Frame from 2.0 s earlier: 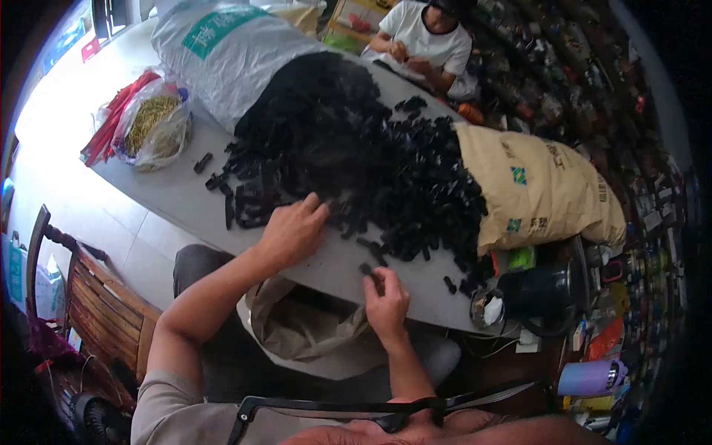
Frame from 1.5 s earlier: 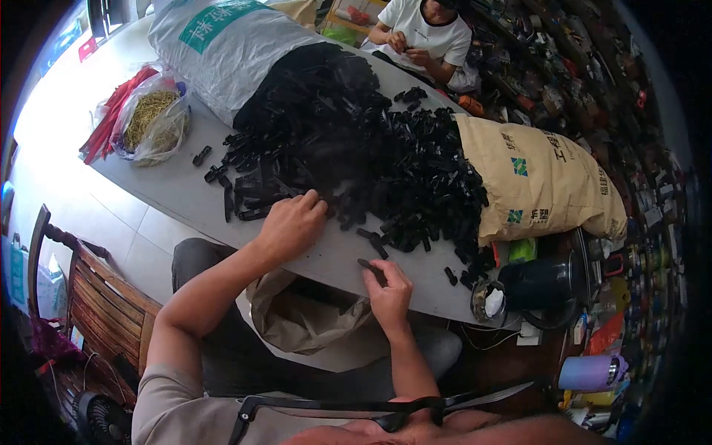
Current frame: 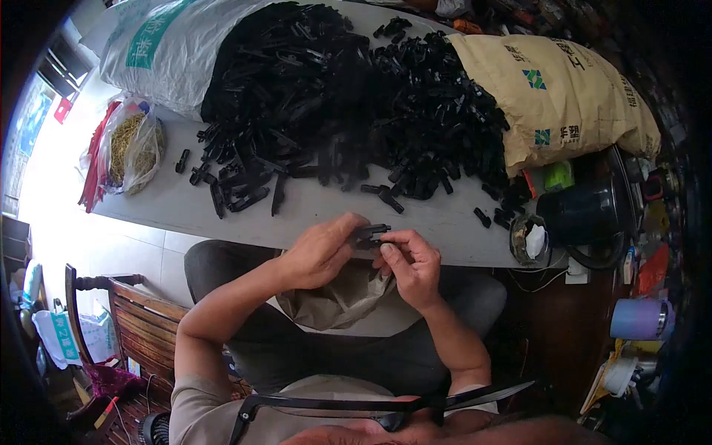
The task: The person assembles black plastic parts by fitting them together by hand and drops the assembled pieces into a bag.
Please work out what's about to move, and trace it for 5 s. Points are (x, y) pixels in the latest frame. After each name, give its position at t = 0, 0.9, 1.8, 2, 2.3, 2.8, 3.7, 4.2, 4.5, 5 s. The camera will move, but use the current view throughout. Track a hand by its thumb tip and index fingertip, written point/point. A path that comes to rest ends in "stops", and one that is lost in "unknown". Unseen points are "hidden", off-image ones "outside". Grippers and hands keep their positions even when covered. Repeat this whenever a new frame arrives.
short black plastic clip part: (374, 244) (379, 253) (380, 261) (370, 267) hidden hidden hidden hidden hidden hidden
long black plastic clip part: (369, 231) (372, 242) (369, 256) (356, 263) hidden hidden hidden hidden hidden hidden
short black plastic clip part: (392, 201) (392, 201) (392, 201) (392, 201) (392, 201) (391, 208) (373, 249) (377, 254) (379, 262) (384, 266)
long black plastic clip part: (278, 195) (278, 195) (278, 195) (278, 195) (294, 202) (323, 216) (372, 237) (372, 244) (371, 255) (371, 261)
left hand: (349, 245)/(363, 224) (365, 265)/(370, 237) (360, 275)/(358, 252) (355, 277)/(337, 252) (295, 190)/(270, 189) (329, 220)/(320, 216) (364, 259)/(364, 230) (362, 265)/(364, 235) (362, 276)/(365, 248) (365, 280)/(368, 255)
right hand: (385, 246)/(382, 239) (378, 264)/(387, 239) (374, 268)/(381, 249) (369, 279)/(374, 260) (382, 230)/(390, 215) (394, 219)/(404, 213) (379, 254)/(377, 246) (380, 258)/(380, 251) (377, 266)/(382, 243) (377, 274)/(386, 257)

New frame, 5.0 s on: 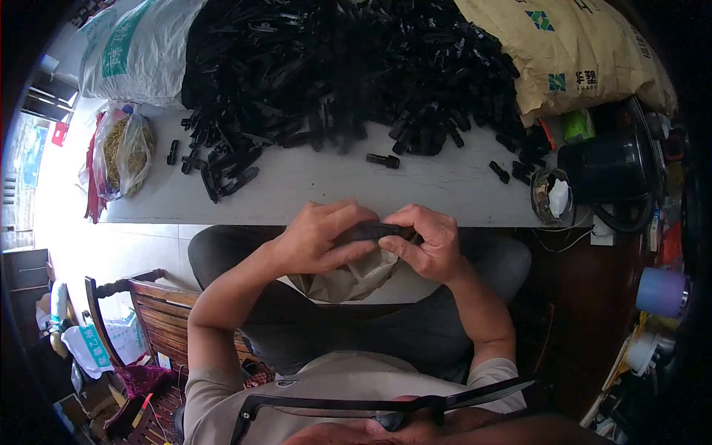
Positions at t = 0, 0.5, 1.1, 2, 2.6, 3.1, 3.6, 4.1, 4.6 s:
short black plastic clip part: (383, 160) (383, 160) (401, 187) (405, 190) (381, 209) (365, 213) (371, 221) (368, 233) (389, 238)
long black plastic clip part: hidden hidden hidden hidden (348, 179) (372, 200) (373, 208) (370, 221) (376, 235)
left hand: (369, 252)/(370, 223) (330, 169)/(322, 147) (299, 162)/(295, 135) (318, 166)/(301, 154) (334, 195)/(336, 181) (353, 222)/(362, 191) (365, 233)/(369, 199) (361, 246)/(365, 212) (366, 259)/(371, 224)
right hand: (380, 245)/(390, 224) (374, 224)/(380, 204) (396, 191)/(406, 181) (404, 189)/(399, 176) (395, 205)/(391, 196) (387, 217)/(387, 209) (384, 221)/(386, 216) (377, 232)/(384, 206) (379, 247)/(388, 223)

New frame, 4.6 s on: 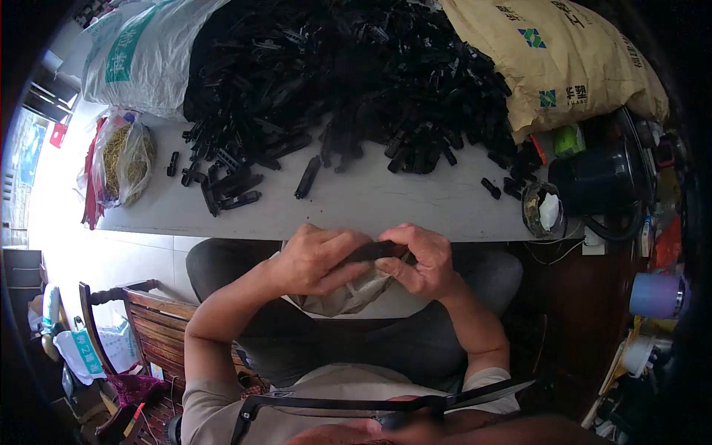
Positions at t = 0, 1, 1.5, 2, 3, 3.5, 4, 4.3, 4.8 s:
long black plastic clip part: (307, 177) (311, 174) (314, 178) (356, 206) (369, 248) hidden hidden hidden hidden
short black plastic clip part: hidden hidden (419, 185) (369, 224) (384, 250) hidden hidden hidden hidden
short black plastic clip part: hidden hidden hidden hidden hidden hidden (396, 171) (396, 195) (382, 212)
left hand: (363, 273)/(367, 240) (307, 193)/(299, 177) (307, 196)/(299, 181) (353, 227)/(349, 198) (358, 267)/(361, 241) (340, 214)/(343, 197) (326, 183)/(326, 161) (311, 196)/(315, 177) (312, 197)/(316, 176)
right hand: (376, 261)/(384, 239) (413, 186)/(421, 162) (418, 192)/(425, 182) (377, 233)/(377, 221) (374, 259)/(381, 236) (370, 264)/(372, 245) (395, 189)/(402, 165) (406, 206)/(400, 187) (392, 212)/(388, 194)

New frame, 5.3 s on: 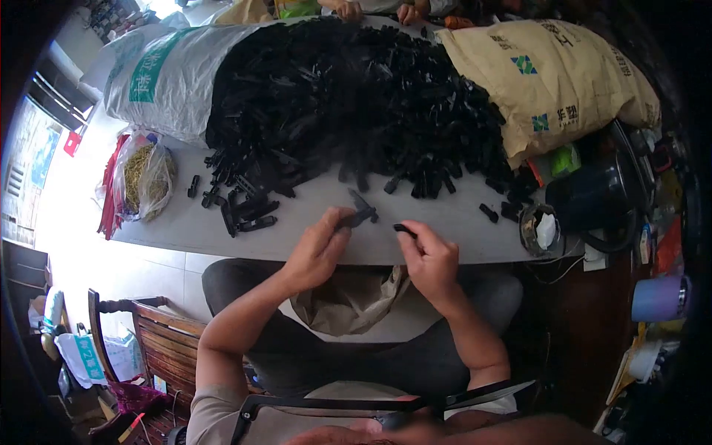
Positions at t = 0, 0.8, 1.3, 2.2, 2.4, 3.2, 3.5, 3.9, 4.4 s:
long black plastic clip part: (356, 218) (377, 245) (374, 259) (364, 268) hidden hidden hidden hidden hidden
short black plastic clip part: (405, 230) (377, 256) (381, 265) (380, 270) hidden hidden hidden hidden hidden
long black plastic clip part: (362, 204) (362, 204) (362, 204) (362, 204) (362, 204) (343, 203) (352, 207) (375, 237) (376, 248)
short black plastic clip part: hidden hidden hidden hidden hidden (389, 206) (383, 227) (379, 246) (379, 257)
left hand: (343, 230)/(351, 216) (363, 267)/(373, 240) (362, 278)/(371, 252) (361, 281)/(360, 263) (364, 244)/(363, 215) (339, 215)/(339, 203) (337, 212)/(348, 211) (367, 256)/(367, 231) (364, 267)/(372, 239)
right hand: (403, 237)/(403, 227) (381, 262)/(387, 250) (378, 268)/(384, 245) (378, 281)/(382, 265) (378, 276)/(380, 262) (396, 214)/(398, 203) (386, 234)/(389, 223) (378, 251)/(383, 243) (382, 261)/(388, 243)

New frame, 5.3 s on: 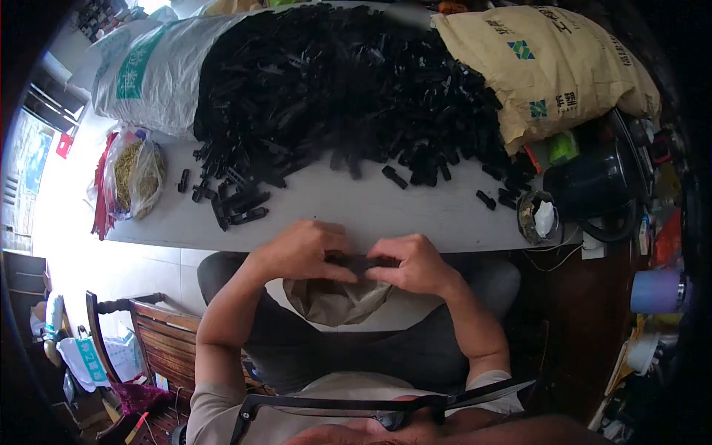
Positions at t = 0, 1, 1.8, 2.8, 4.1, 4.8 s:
bunch of black plastic parts: hidden (383, 152) (359, 175) (338, 177) stops
long black plastic clip part: hidden hidden hidden (331, 219) (373, 241) (374, 243)
short black plastic clip part: hidden hidden hidden (393, 225) (377, 251) (381, 252)
left hand: (351, 272)/(349, 254) (366, 166)/(365, 133) (350, 190)/(347, 172) (347, 224)/(340, 202) (365, 266)/(369, 235) (366, 270)/(367, 234)
right hand: (369, 273)/(370, 256) (392, 182)/(400, 152) (364, 229)/(360, 210) (390, 229)/(392, 221) (380, 257)/(384, 247) (383, 256)/(384, 249)

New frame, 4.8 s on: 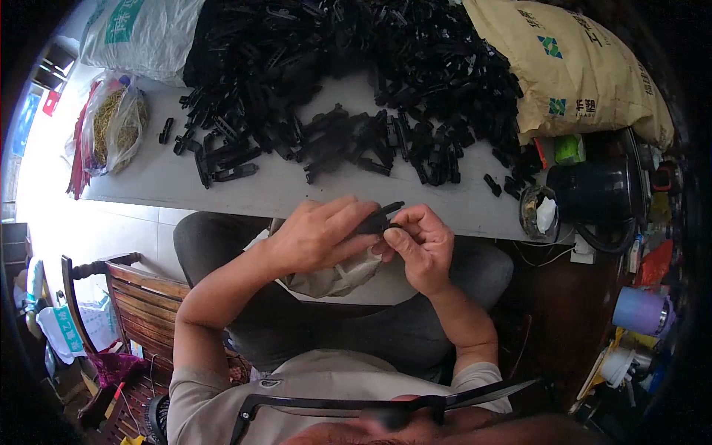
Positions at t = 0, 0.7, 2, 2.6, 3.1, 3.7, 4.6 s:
long black plastic clip part: (379, 216) (378, 236) hidden hidden hidden hidden hidden
short black plastic clip part: (387, 227) (391, 241) hidden hidden hidden hidden hidden
short black plastic clip part: hidden hidden (385, 190) (382, 192) (378, 216) (379, 241) hidden
long black plastic clip part: hidden hidden hidden (328, 177) (363, 205) (373, 228) hidden
left hand: (367, 245)/(373, 205) (363, 258)/(374, 225) (315, 184)/(310, 166) (321, 193)/(319, 175) (346, 222)/(359, 197) (359, 250)/(368, 216) (344, 192)/(335, 164)
right hand: (390, 232)/(390, 225) (376, 251)/(390, 227) (389, 196)/(393, 185) (389, 201)/(390, 188) (378, 215)/(376, 209) (382, 241)/(392, 215) (363, 244)/(365, 227)

